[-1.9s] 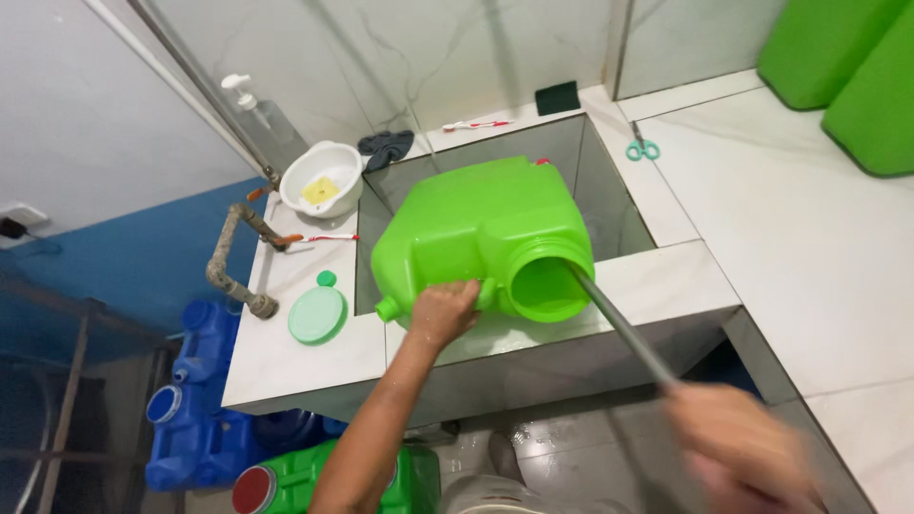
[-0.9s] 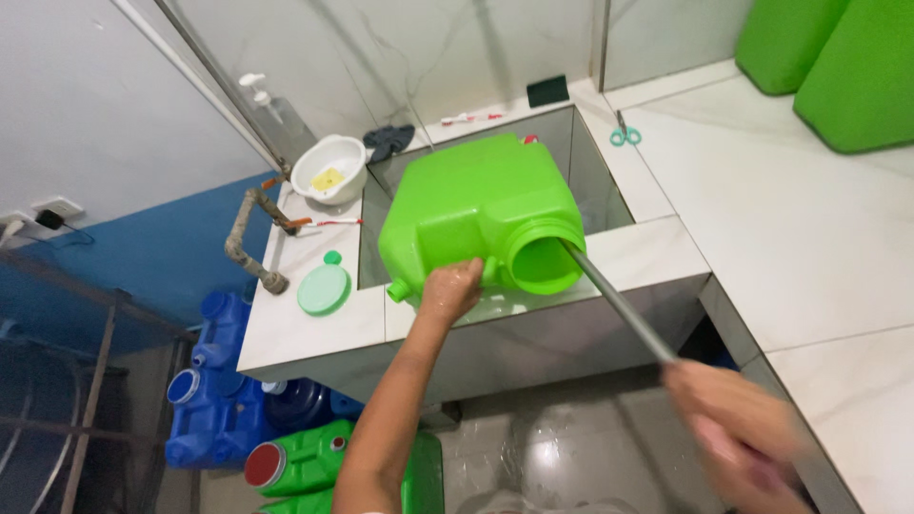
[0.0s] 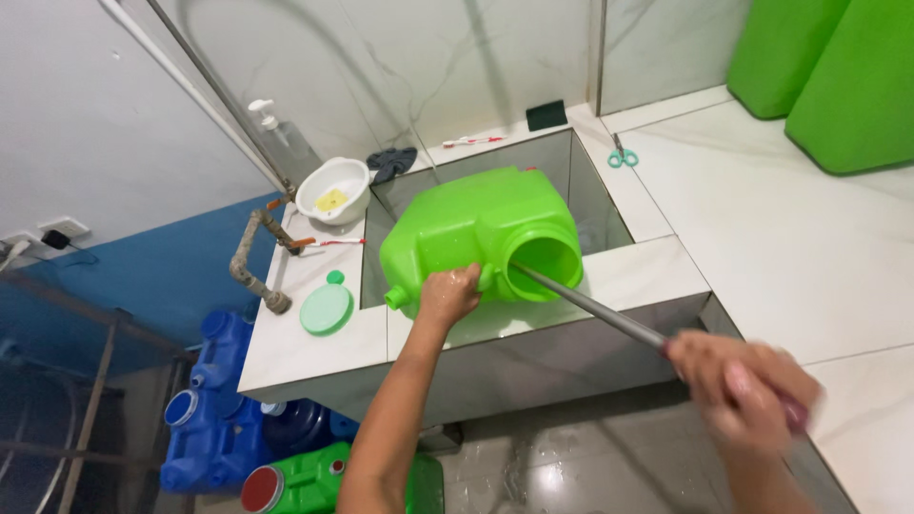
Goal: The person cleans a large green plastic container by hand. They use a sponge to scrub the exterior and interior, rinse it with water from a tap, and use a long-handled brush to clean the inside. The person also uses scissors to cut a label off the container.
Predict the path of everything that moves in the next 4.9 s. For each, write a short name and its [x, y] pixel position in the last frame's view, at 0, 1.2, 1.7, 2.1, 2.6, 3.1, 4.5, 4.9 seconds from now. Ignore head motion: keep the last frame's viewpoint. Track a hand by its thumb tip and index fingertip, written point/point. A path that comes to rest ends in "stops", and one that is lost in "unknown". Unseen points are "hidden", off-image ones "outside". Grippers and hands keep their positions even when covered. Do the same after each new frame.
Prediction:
large green plastic container: [478, 236] [475, 225] [466, 246] [464, 252] [461, 238] [477, 225] [475, 164] [490, 172]
orange pipe valve lever: [301, 243] [301, 243] [301, 243] [301, 243] [301, 243] [301, 243] [301, 243] [312, 258]
left hand: [473, 290]/[470, 283] [468, 221]/[461, 215] [450, 230]/[446, 230] [469, 233]/[460, 238] [443, 209]/[443, 221] [468, 202]/[455, 193] [334, 156]/[351, 156] [304, 239]/[305, 243]

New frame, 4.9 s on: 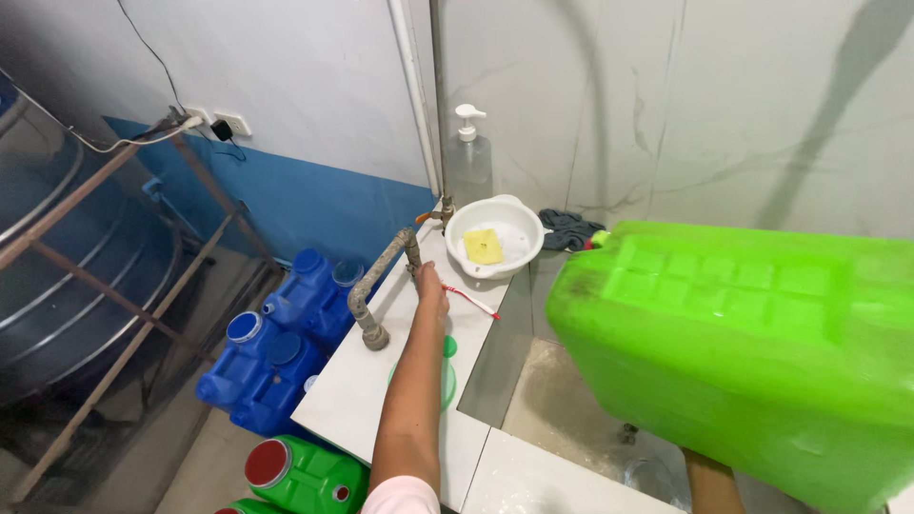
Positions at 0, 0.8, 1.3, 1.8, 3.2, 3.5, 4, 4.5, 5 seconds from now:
large green plastic container: [735, 350] [780, 340] [838, 315] [799, 353] [703, 454] [703, 461] [703, 461] [709, 459] [720, 457]
small green screw cap: [448, 346] [448, 346] [448, 346] [448, 346] [620, 288] [611, 304] [615, 335] [622, 384] [632, 420]
left hand: [431, 256]/[430, 260] [425, 262]/[410, 250] [449, 255]/[462, 251] [524, 294]/[515, 278] [620, 287]/[620, 280] [608, 276]/[619, 279] [586, 310]/[591, 304] [622, 404]/[624, 373] [646, 434]/[617, 418]
right hand: [694, 333]/[681, 327] [700, 345]/[697, 337] [754, 365]/[758, 356] [844, 385]/[866, 381] [717, 430]/[702, 399] [612, 259]/[608, 264] [616, 248]/[608, 255] [651, 367]/[638, 355] [663, 398]/[655, 383]

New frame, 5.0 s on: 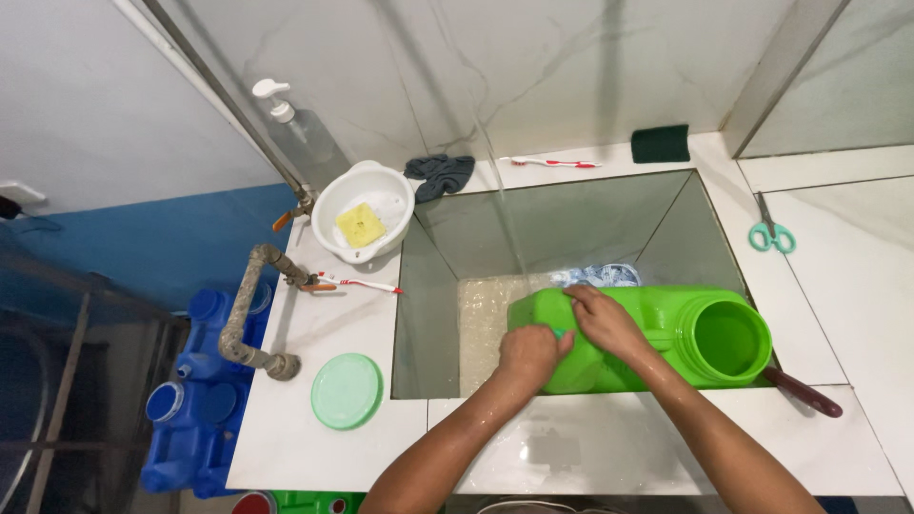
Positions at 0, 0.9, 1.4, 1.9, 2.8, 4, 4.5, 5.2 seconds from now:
large green plastic container: [636, 340] [592, 348] [620, 336] stops
large round green lid: [347, 390] [347, 390] [460, 248] [518, 215] [489, 209] [508, 178] [503, 176] [536, 183]
left hand: [573, 343]/[546, 339] [475, 364]/[461, 317] [442, 221]/[459, 228] [492, 193]/[505, 197] [493, 251]/[501, 237] [563, 306]/[557, 310] [449, 252]/[449, 251] [338, 205]/[312, 209]
right hand: [577, 303]/[568, 291] [592, 297]/[586, 286] [501, 160]/[498, 170] [497, 165]/[491, 175] [490, 162]/[486, 172] [519, 232]/[499, 224] [518, 223]/[502, 213] [549, 203]/[558, 188]

